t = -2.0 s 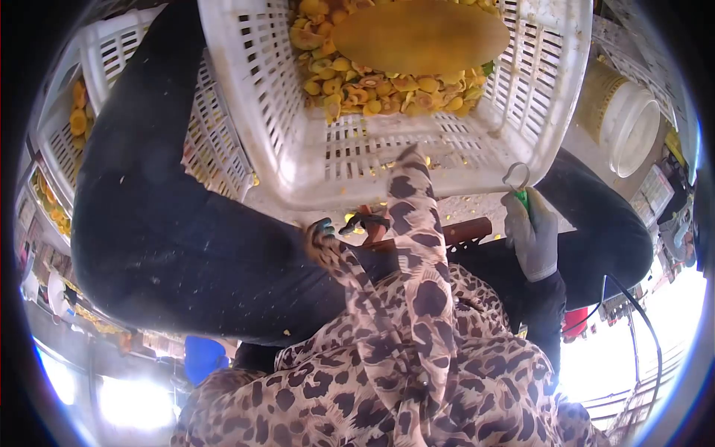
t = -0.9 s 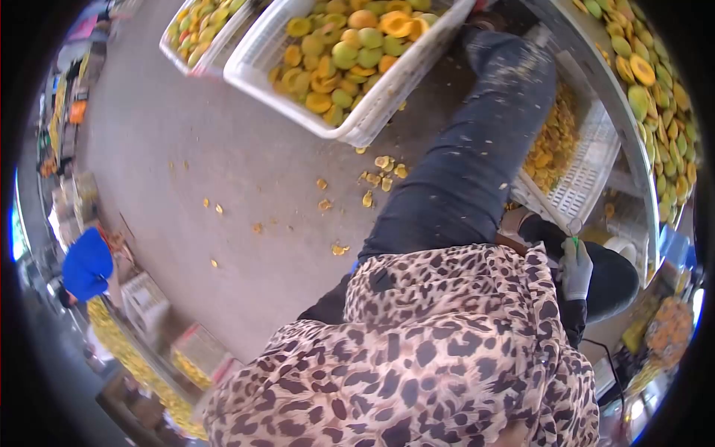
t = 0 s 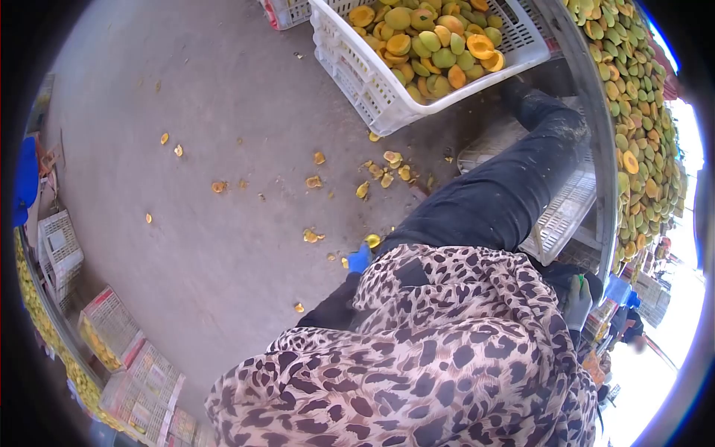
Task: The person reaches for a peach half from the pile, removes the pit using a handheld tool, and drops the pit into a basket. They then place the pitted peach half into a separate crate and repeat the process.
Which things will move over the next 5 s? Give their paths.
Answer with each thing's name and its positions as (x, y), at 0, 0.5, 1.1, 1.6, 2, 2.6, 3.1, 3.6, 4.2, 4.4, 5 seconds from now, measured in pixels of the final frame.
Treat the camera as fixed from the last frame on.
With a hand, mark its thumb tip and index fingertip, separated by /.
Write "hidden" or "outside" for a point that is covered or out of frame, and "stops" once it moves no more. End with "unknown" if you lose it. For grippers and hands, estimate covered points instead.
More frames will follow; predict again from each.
green-handled pitting tool: (581, 279) (585, 284) (626, 271) (627, 243) (603, 247) (644, 259) (651, 275) (650, 284) (654, 285) (651, 284) (646, 284)
orange-fleshed peach half: hidden hidden hidden hidden hidden (659, 219) (664, 269) (664, 282) (665, 274) (659, 272) (655, 269)
left hand: (379, 232)/(384, 235) (389, 225)/(384, 223) (409, 113)/(403, 97) (674, 139)/(671, 133) (632, 165)/(629, 149) (666, 215)/(661, 213) (684, 250)/(668, 260) (682, 274)/(663, 270) (681, 258)/(663, 274) (674, 260)/(658, 268) (666, 259)/(654, 271)
right hand: (576, 276)/(571, 279) (581, 280)/(576, 285) (624, 275)/(619, 277) (625, 247)/(620, 245) (603, 247)/(598, 248) (644, 261)/(640, 259) (652, 277)/(644, 278) (652, 286)/(645, 285) (658, 285)/(645, 293) (656, 284)/(640, 294) (650, 280)/(637, 297)

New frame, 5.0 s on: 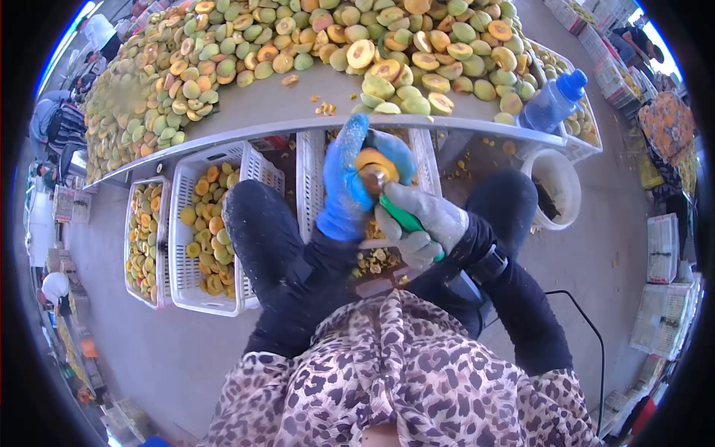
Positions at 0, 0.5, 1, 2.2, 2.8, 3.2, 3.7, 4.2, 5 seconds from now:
green-handled pitting tool: (388, 202) (369, 154) (417, 171) (388, 136) (455, 161) (417, 169) (405, 143) (336, 121) (345, 155)
orange-fleshed peach half: (377, 169) (338, 160) hidden hidden hidden hidden hidden hidden hidden
yellow-green peach half: (378, 86) (378, 86) (378, 86) (378, 86) (378, 86) (378, 86) (347, 81) (318, 111) (333, 131)
left hand: (373, 126)/(396, 154) (319, 137)/(332, 128) (182, 225)/(172, 223) (385, 266)/(381, 274) (400, 224)/(390, 217) (331, 73)/(326, 64) (353, 72)/(351, 72) (286, 93)/(312, 79) (322, 104)/(350, 106)
right hand: (390, 186)/(397, 232) (366, 160)/(385, 161) (407, 174)/(420, 178) (382, 140)/(379, 146) (443, 161)/(452, 165) (409, 173)/(417, 174) (395, 148)/(400, 142) (333, 124)/(339, 135) (344, 149)/(353, 187)

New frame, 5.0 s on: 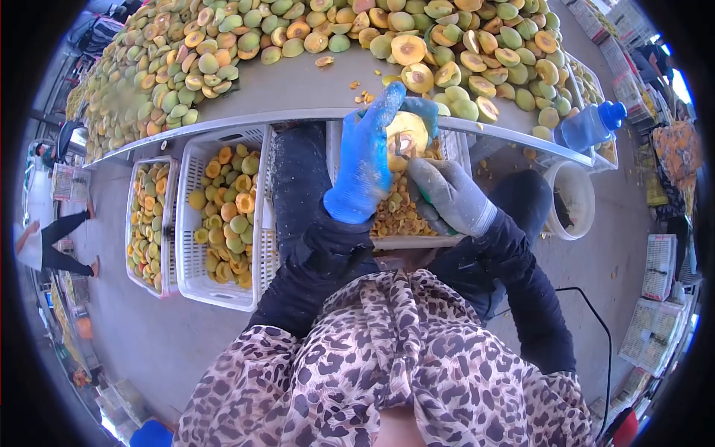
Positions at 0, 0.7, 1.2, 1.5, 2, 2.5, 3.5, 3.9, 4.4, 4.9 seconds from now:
green-handled pitting tool: (413, 165) (437, 179) (409, 150) (431, 178) (432, 134) (400, 149) (418, 178) (454, 137) (442, 145) (422, 171)
yellow-green peach half: (404, 137) (370, 121) (382, 156) hidden hidden hidden hidden hidden hidden hidden
small green peach half: (413, 102) (413, 102) (413, 102) (413, 102) (393, 84) (387, 127) hidden hidden hidden hidden
yellow peach half: (417, 77) (417, 77) (417, 77) (417, 77) (417, 77) (417, 77) (417, 77) (419, 72) (420, 129) (407, 148)
left hand: (403, 108)/(424, 111) (340, 93)/(375, 85) (383, 149)/(368, 124) (281, 133)/(273, 122) (400, 67)/(401, 67) (338, 88)/(398, 96) (413, 76)/(400, 57) (427, 66)/(425, 59) (394, 96)/(429, 94) (411, 134)/(399, 90)
right hand: (417, 160)/(416, 200) (437, 165)/(430, 208) (410, 154)/(430, 161) (425, 177)/(441, 181) (421, 139)/(428, 144) (393, 154)/(398, 162) (414, 182)/(425, 184) (447, 141)/(448, 147) (434, 154)/(444, 156) (413, 178)/(426, 180)

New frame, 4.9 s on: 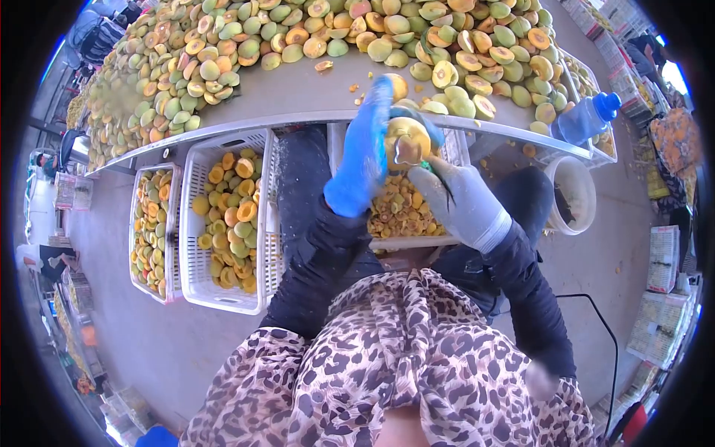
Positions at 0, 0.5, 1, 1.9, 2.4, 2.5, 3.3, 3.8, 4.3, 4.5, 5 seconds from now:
green-handled pitting tool: (422, 165) (413, 175) (415, 195) (409, 153) (414, 157) (403, 162) (415, 183) (427, 110) (412, 152) (399, 164) (413, 178)
yellow peach half: (407, 143) (403, 144) (392, 130) (379, 158) (377, 174) (376, 177) hidden hidden hidden hidden hidden
large yellow peach half: (394, 87) (394, 87) (394, 87) (394, 87) (394, 87) (394, 87) (397, 83) (379, 80) (398, 128) (391, 135) (408, 144)
left hand: (410, 128)/(397, 88) (377, 99)/(423, 107) (371, 112)/(419, 101) (356, 126)/(393, 138) (354, 145)/(386, 153) (361, 152)/(385, 154) (399, 90)/(400, 69) (376, 62)/(386, 61) (397, 107)/(401, 98) (355, 96)/(399, 98) (398, 109)/(416, 119)
right hand: (414, 172)/(427, 175) (411, 172)/(410, 188) (431, 168)/(426, 220) (409, 162)/(421, 150) (409, 165)/(428, 161) (401, 172)/(421, 168) (413, 187)/(423, 187) (425, 118)/(429, 118) (407, 156)/(410, 165) (407, 154)/(403, 186) (423, 160)/(424, 208)

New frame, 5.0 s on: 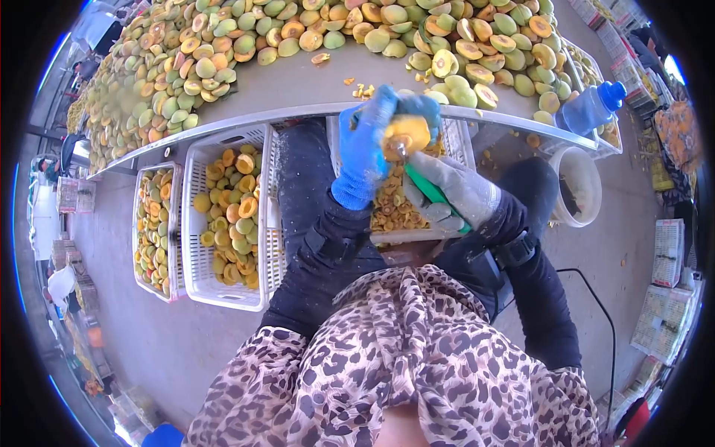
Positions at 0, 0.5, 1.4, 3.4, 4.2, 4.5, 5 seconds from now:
green-handled pitting tool: (411, 171) (425, 154) (413, 181) (440, 150) (403, 191) (413, 199) (448, 151)
large yellow peach half: (406, 135) (358, 129) (236, 191) hidden hidden hidden hidden
small green peach half: (405, 97) (405, 97) (405, 97) (369, 139) hidden hidden hidden
pale-fleshed peach half: (445, 64) (445, 64) (445, 64) (445, 64) (445, 64) (442, 45) (406, 82)
left hand: (394, 99)/(413, 109) (339, 112)/(355, 101) (322, 110)/(318, 94) (350, 113)/(374, 115) (414, 77)/(413, 56) (441, 76)/(449, 59) (376, 61)/(402, 58)
right hand: (421, 151)/(424, 202) (415, 158)/(432, 163) (413, 182)/(429, 183) (430, 156)/(446, 161) (400, 194)/(414, 197) (410, 200)/(424, 202) (442, 159)/(447, 162)

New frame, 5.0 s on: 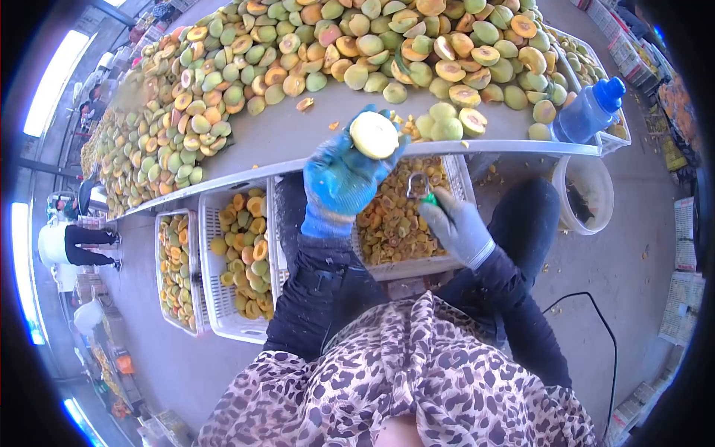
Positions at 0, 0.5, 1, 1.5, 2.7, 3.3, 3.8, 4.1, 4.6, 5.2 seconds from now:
green-handled pitting tool: (428, 198) (393, 215) (386, 238) (382, 236) (368, 256) (366, 264) (380, 207) (377, 203) (391, 239) (407, 234)
pale-fleshed peach half: (374, 135) (361, 209) (351, 237) (350, 231) (343, 228) (344, 232) (338, 217) (340, 237) hidden hidden
round green peach half: (442, 113) (442, 113) (442, 113) (442, 113) (442, 113) (442, 113) (442, 113) (442, 113) (447, 117) (388, 121)
left hand: (337, 124)/(368, 109) (327, 180)/(380, 176) (347, 207)/(368, 196) (323, 194)/(368, 198) (312, 192)/(344, 186) (314, 210)/(351, 195) (327, 210)/(327, 185) (335, 224)/(335, 200) (447, 140)/(457, 117) (399, 128)/(380, 101)
right hand: (421, 209)/(429, 208) (383, 230)/(405, 222) (376, 251)/(396, 238) (368, 248)/(387, 243) (357, 253)/(372, 266) (368, 247)/(378, 293) (373, 214)/(394, 211) (384, 208)/(402, 208) (387, 242)/(403, 241) (402, 243)/(416, 237)

